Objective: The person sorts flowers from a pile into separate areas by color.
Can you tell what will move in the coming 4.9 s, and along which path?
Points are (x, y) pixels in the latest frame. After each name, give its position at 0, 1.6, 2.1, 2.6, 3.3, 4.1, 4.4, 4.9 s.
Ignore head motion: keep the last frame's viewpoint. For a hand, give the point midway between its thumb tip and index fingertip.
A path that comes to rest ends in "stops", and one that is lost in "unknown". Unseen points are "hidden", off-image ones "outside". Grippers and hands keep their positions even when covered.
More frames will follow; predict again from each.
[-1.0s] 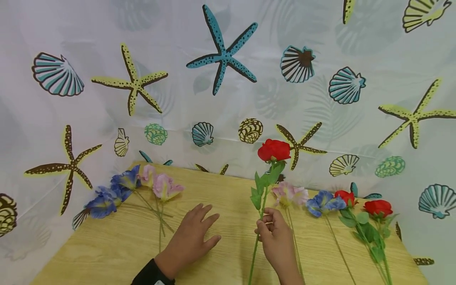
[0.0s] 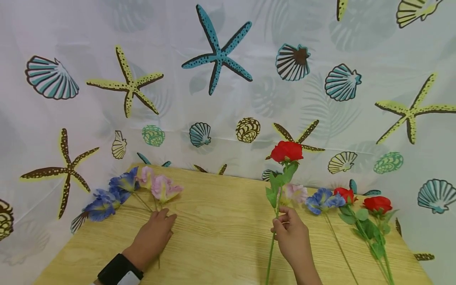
red rose with leafy stem: (283, 176) hidden hidden (368, 210) stops
pink flower: (163, 196) (167, 196) (170, 196) (176, 193) (186, 193) (202, 191) (210, 191) (225, 204)
left hand: (179, 221) (167, 227) (169, 218) (171, 214) (183, 220) (201, 221) (208, 223) (223, 242)

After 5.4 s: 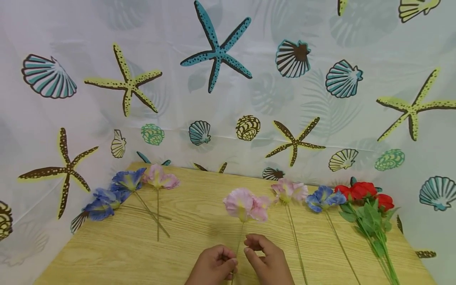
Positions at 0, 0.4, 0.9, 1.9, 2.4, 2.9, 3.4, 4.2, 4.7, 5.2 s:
pink flower: (244, 215) (252, 214) (261, 208) (298, 186) (300, 192) (302, 192) (296, 186) (299, 193) (304, 195) (305, 194)
left hand: (238, 253) (246, 254) (245, 249) (213, 240) (210, 238) (197, 230) (198, 232) (195, 230) (188, 230) (172, 226)
right hand: (245, 236) (247, 234) (258, 227) (299, 199) (298, 204) (300, 205) (296, 201) (295, 204) (299, 205) (298, 206)

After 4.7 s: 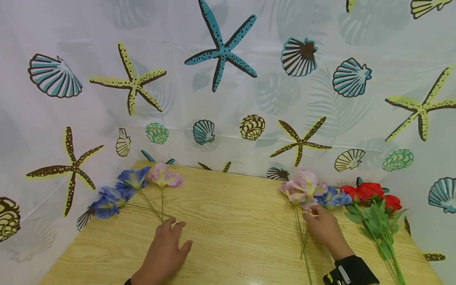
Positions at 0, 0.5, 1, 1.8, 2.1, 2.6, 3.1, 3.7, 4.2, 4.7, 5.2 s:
pink flower: (162, 182) (162, 182) (162, 182) (180, 182) (191, 178) (217, 176) (247, 183) (266, 184) (265, 184) (288, 179) (311, 183)
left hand: (192, 229) (176, 225) (168, 223) (172, 220) (184, 222) (206, 228) (231, 245) (250, 252) (252, 253) (236, 247) (228, 248)
right hand: (304, 206) (303, 206) (303, 210) (303, 215) (299, 216) (283, 215) (253, 219) (254, 218) (256, 216) (282, 206) (307, 206)

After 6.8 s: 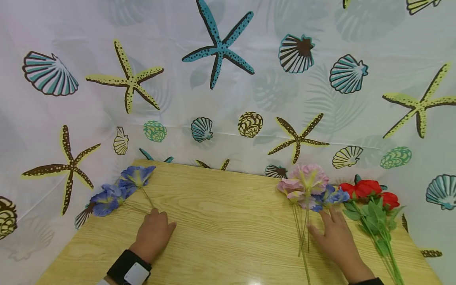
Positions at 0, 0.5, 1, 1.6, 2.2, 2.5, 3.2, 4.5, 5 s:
blue flower: (140, 182) (156, 180) (179, 181) (215, 173) (239, 174) (248, 181) (266, 178) (349, 185) (344, 192)
blue flower: (113, 199) (113, 199) (113, 199) (113, 199) (113, 199) (113, 199) (113, 199) (113, 199) (124, 193)
left hand: (174, 221) (164, 218) (171, 222) (197, 225) (221, 238) (226, 246) (245, 247) (163, 220) (155, 220)
right hand: (310, 214) (312, 216) (312, 216) (296, 214) (256, 214) (242, 218) (250, 214) (345, 215) (343, 221)

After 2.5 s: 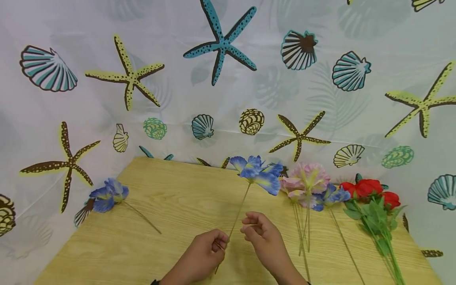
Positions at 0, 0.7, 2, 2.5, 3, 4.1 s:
blue flower: (252, 178) (269, 176) (351, 182) (346, 189) (348, 189) (350, 189)
blue flower: (113, 196) (113, 196) (113, 196) (125, 192) (137, 188) (201, 182)
left hand: (229, 244) (248, 244) (164, 218) (156, 218) (147, 216) (196, 223)
right hand: (244, 215) (252, 212) (346, 212) (344, 218) (347, 218) (340, 217)

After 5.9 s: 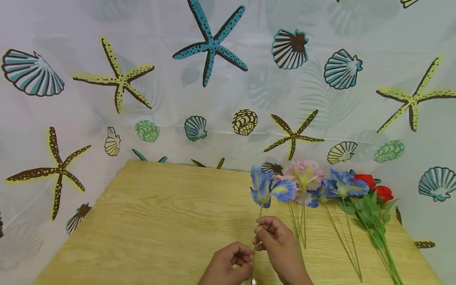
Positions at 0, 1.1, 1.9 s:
blue flower: (265, 196) (313, 189) (342, 189)
left hand: (254, 252) (211, 237) (203, 235)
right hand: (256, 220) (310, 208) (340, 205)

